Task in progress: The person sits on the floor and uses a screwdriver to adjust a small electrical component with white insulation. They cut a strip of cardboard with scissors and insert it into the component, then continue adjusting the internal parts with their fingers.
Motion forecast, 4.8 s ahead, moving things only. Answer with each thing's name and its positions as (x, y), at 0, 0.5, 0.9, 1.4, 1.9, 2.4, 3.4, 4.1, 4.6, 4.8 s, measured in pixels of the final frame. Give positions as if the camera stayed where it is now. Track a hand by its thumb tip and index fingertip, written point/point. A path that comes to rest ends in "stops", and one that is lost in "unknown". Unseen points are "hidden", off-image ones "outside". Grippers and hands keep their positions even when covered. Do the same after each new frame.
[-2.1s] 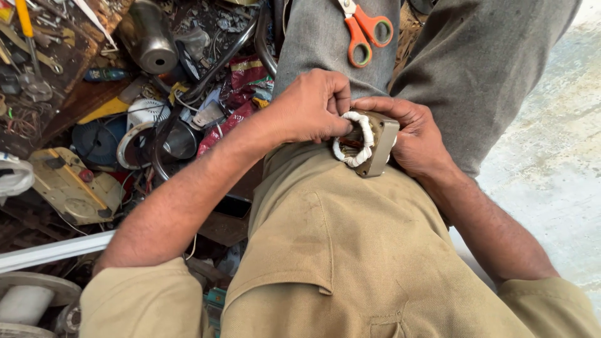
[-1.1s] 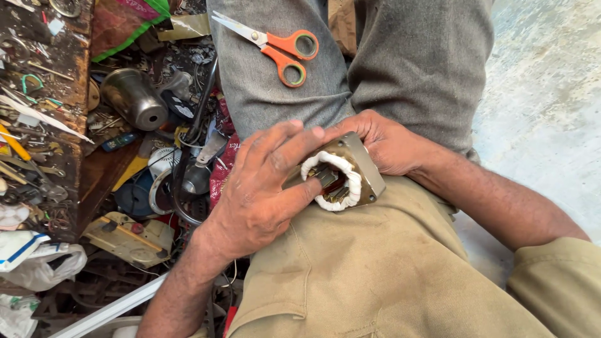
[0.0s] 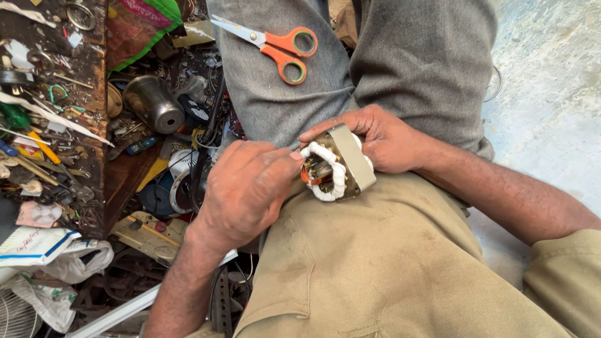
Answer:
metal motor stator with white-wrapped coils: (337, 164) (341, 166) (342, 169) (343, 164) (344, 162) (341, 160) (344, 162) (347, 161) (351, 151) (354, 146)
left hand: (296, 172)/(299, 154) (302, 174)/(298, 156) (315, 194)/(327, 167) (306, 174)/(314, 160) (313, 171)/(317, 162) (300, 171)/(305, 157) (305, 170)/(303, 161) (316, 164)/(312, 162) (322, 164)/(318, 162) (325, 161)/(322, 157)
right hand: (336, 161)/(307, 141) (336, 158)/(311, 137) (341, 166)/(316, 140) (338, 158)/(310, 138) (333, 157)/(306, 138) (333, 156)/(306, 137) (339, 157)/(314, 135) (340, 154)/(318, 134) (348, 148)/(322, 126) (347, 142)/(323, 122)

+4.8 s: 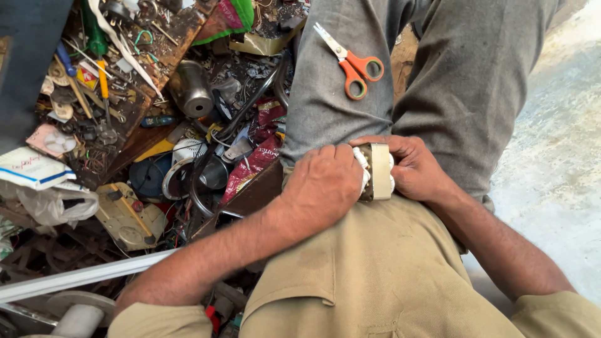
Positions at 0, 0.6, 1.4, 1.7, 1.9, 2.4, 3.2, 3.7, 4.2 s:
left hand: (346, 176)/(345, 172) (341, 173)/(342, 170) (356, 166)/(352, 165) (354, 165)/(354, 164) (350, 169)/(350, 167) (355, 168)/(354, 169) (357, 172)/(352, 169) (352, 176)/(357, 170) (361, 181)/(355, 176)
right hand: (366, 168)/(351, 145) (364, 169)/(348, 145) (373, 171)/(359, 144) (376, 166)/(361, 141) (372, 165)/(358, 140) (368, 168)/(352, 146) (368, 168)/(352, 146) (373, 167)/(361, 148) (372, 168)/(362, 156)

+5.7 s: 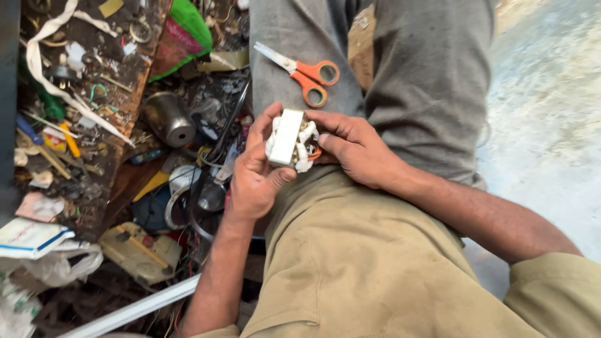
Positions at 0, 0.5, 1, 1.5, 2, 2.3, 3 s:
metal motor stator with white-wrapped coils: (292, 141) (289, 139) (292, 142) (298, 146) (338, 151) (366, 178) (353, 175)
left hand: (297, 177)/(301, 142) (287, 174)/(294, 144) (291, 181)/(298, 151) (300, 182)/(302, 146) (357, 193)/(348, 157) (316, 192)/(306, 168) (325, 182)/(336, 169)
right hand: (319, 139)/(298, 118) (340, 149)/(326, 130) (317, 164)/(307, 152) (334, 166)/(312, 151) (339, 147)/(320, 111) (358, 171)/(337, 146) (342, 175)/(315, 151)

